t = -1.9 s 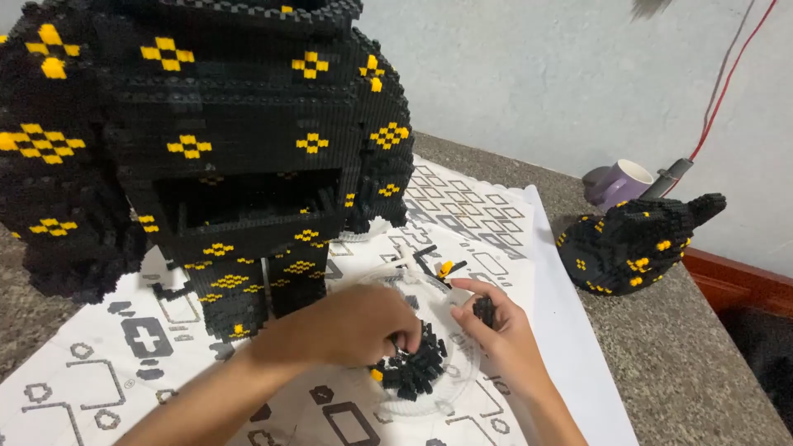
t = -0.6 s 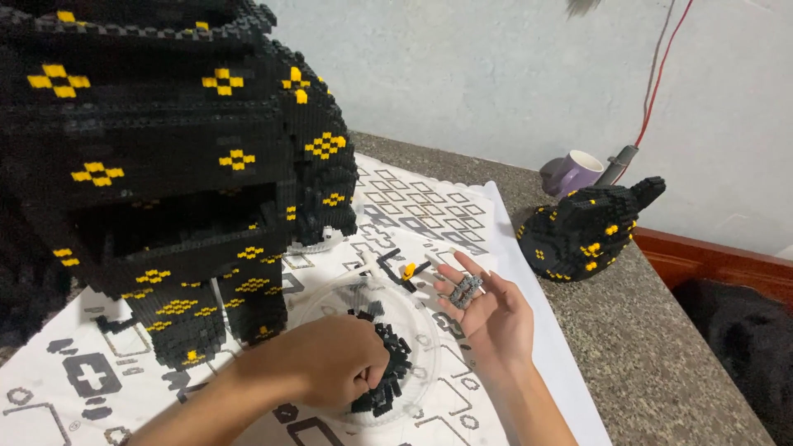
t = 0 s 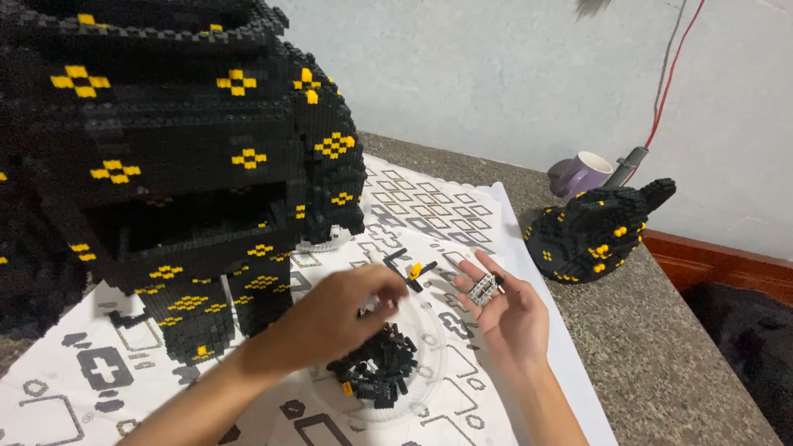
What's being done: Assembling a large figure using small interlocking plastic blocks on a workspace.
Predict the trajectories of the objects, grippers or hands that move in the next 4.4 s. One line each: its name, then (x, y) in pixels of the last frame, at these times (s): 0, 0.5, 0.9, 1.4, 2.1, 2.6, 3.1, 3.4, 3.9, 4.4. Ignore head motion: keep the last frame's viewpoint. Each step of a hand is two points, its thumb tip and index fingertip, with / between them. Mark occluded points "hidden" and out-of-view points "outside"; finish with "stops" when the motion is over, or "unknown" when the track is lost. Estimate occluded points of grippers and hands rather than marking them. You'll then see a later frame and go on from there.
small black block assembly: (483, 290) (491, 284) (419, 299) (423, 285) (406, 283) (407, 283) (406, 284) (484, 254) (532, 249) (501, 257)
left hand: (395, 308)/(406, 301) (400, 302)/(411, 294) (388, 275)/(392, 288) (402, 289)/(409, 291) (395, 294)/(398, 286) (394, 293)/(397, 289) (394, 291)/(397, 287) (393, 290)/(395, 281) (388, 284)/(389, 276) (386, 278)/(388, 273)
right hand: (508, 279)/(477, 255) (490, 279)/(489, 262) (420, 293)/(408, 286) (420, 295)/(410, 270) (406, 296)/(400, 286) (407, 298)/(405, 280) (402, 302)/(397, 280) (481, 268)/(480, 255) (532, 257)/(529, 252) (506, 262)/(498, 260)

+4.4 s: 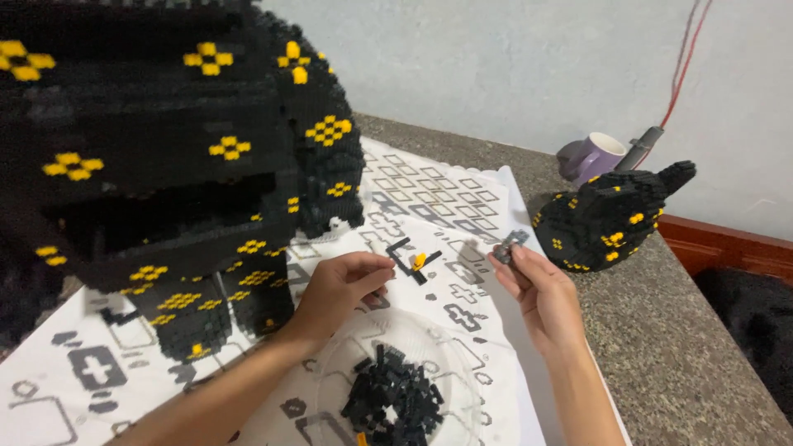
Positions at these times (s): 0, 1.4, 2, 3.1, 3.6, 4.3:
small black block assembly: (511, 247) (419, 278) stops
left hand: (389, 270)/(391, 265) (398, 287)/(406, 282) stops
right hand: (517, 252)/(507, 249) (425, 286)/(420, 279) (421, 287)/(416, 279) (423, 285)/(421, 279) (423, 286)/(418, 282) (425, 289)/(423, 288)

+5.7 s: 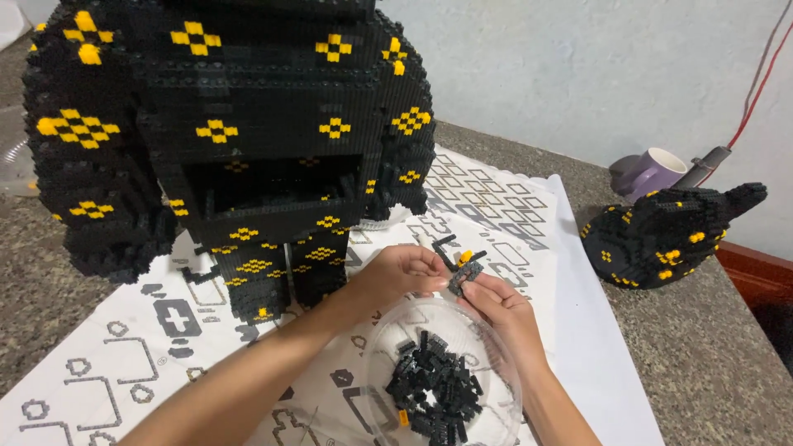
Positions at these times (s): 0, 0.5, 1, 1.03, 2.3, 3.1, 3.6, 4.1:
white plastic block tool: hidden hidden (426, 249) (426, 249) (451, 264) (450, 272) (447, 266) (429, 254)
left hand: (447, 282)/(446, 278) (419, 246)/(424, 241) (393, 252)/(419, 244) (401, 252)/(423, 244) (438, 266)/(448, 260) (427, 269)/(447, 272) (431, 263)/(431, 278) (410, 257)/(426, 260)
right hand: (467, 287)/(469, 278) (478, 281)/(490, 255) (465, 290)/(474, 272) (465, 290)/(475, 273) (453, 299)/(466, 270) stops

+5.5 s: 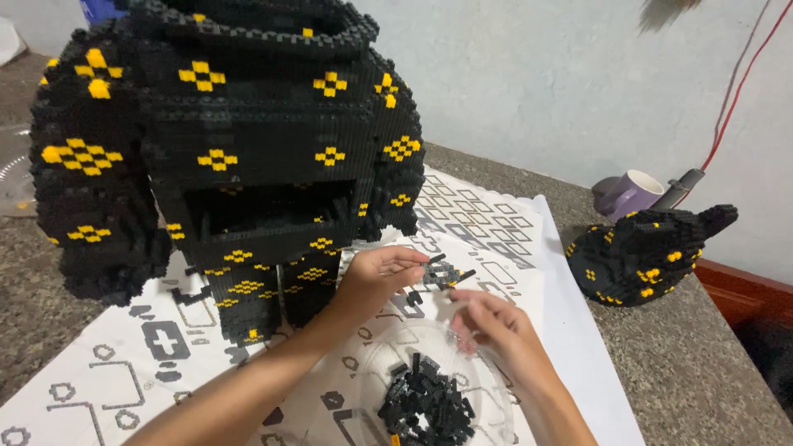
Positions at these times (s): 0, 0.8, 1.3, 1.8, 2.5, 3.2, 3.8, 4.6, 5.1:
large black and yellow block figure: (254, 167) (254, 167) (254, 167) (254, 167) (263, 181) (254, 182) stops
clear plastic bowl of black blocks: (430, 391) (430, 391) (430, 391) (430, 391) (430, 391) (397, 402) (436, 291) (426, 271) (427, 258)
small black block assembly: (440, 274) (452, 288) (457, 293) (463, 301) (502, 292) (480, 345) (578, 371) (570, 370) (534, 371)
left hand: (421, 270)/(426, 263) (432, 282)/(439, 273) (443, 287)/(447, 267) (338, 273)/(342, 251) (322, 288)/(327, 247) outside/(396, 438) (392, 320)/(406, 341) (404, 312)/(414, 303) (388, 299)/(414, 295)
right hand: (467, 305)/(442, 299) (469, 307)/(470, 287) (467, 310)/(470, 291) (470, 318)/(471, 297) (512, 307)/(513, 286) (484, 371)/(493, 348) (586, 392)/(585, 373) (571, 397)/(579, 372) (551, 362)/(537, 349)

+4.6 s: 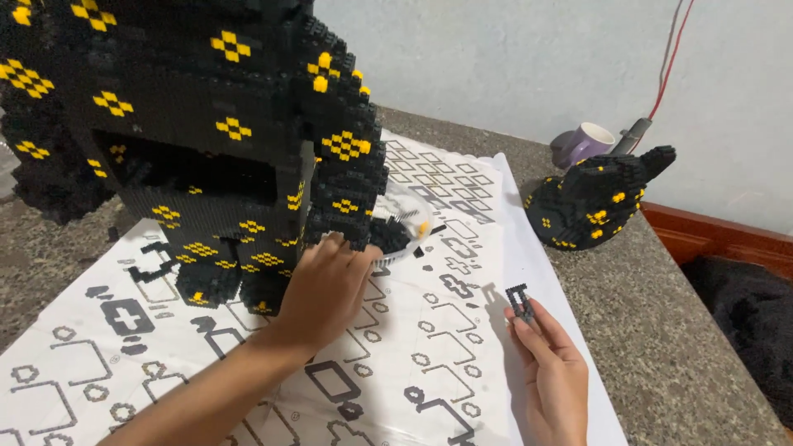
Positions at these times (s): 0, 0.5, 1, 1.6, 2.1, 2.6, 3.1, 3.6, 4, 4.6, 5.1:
clear plastic bowl of black blocks: (384, 227) (386, 216) (425, 267) (381, 237) (402, 252) (397, 254) (383, 251) (377, 224) stops
small black block assembly: (520, 304) (490, 310) (494, 257) (464, 266) (478, 260) (472, 263) (472, 260) (494, 254) (531, 248) (529, 249) (520, 248)
left hand: (364, 266)/(373, 257) (349, 256)/(375, 250) (417, 322)/(424, 318) (370, 303)/(381, 273) (367, 305)/(389, 289) (278, 391)/(281, 359) (424, 304)/(416, 316) (365, 284)/(400, 270) (404, 302)/(415, 296) (401, 295)/(411, 279) (399, 297)/(410, 281)
right hand: (521, 326)/(530, 305) (504, 299)/(492, 290) (498, 243)/(488, 229) (464, 259)/(446, 254) (486, 252)/(479, 242) (475, 256)/(458, 245) (475, 251)/(463, 231) (496, 243)/(497, 232) (529, 244)/(536, 228) (529, 242)/(535, 231) (524, 242)/(529, 227)

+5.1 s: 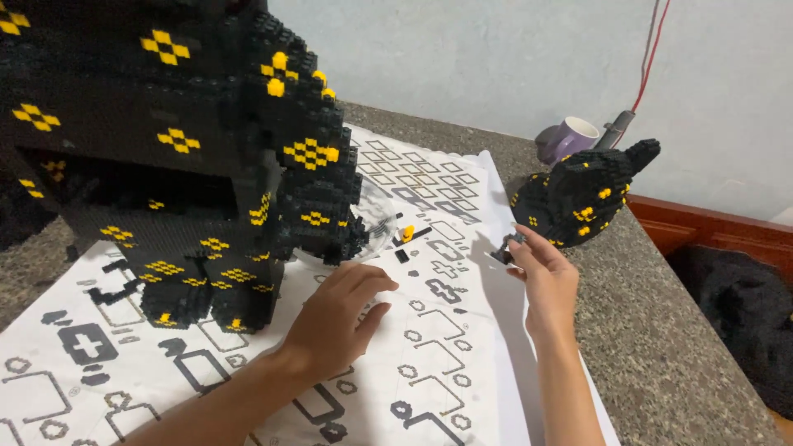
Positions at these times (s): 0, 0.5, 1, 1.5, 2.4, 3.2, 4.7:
large black and yellow block figure: (126, 146) (126, 146) (126, 146) (151, 147) (447, 233) (270, 164) (119, 150)
small black block assembly: (508, 249) (479, 258) (473, 272) (478, 269) hidden (491, 262) (488, 259)
left hand: (384, 307)/(394, 289) (383, 312)/(390, 298) (114, 269)/(83, 227) (160, 235)/(148, 193) (388, 305)/(366, 230) (257, 258)/(225, 231) (152, 246)/(111, 188)
right hand: (511, 243)/(516, 227) (490, 252)/(489, 235) (464, 251)/(465, 246) (469, 252)/(470, 244) (477, 250)/(473, 232) (498, 249)/(491, 238) (496, 255)/(495, 246)

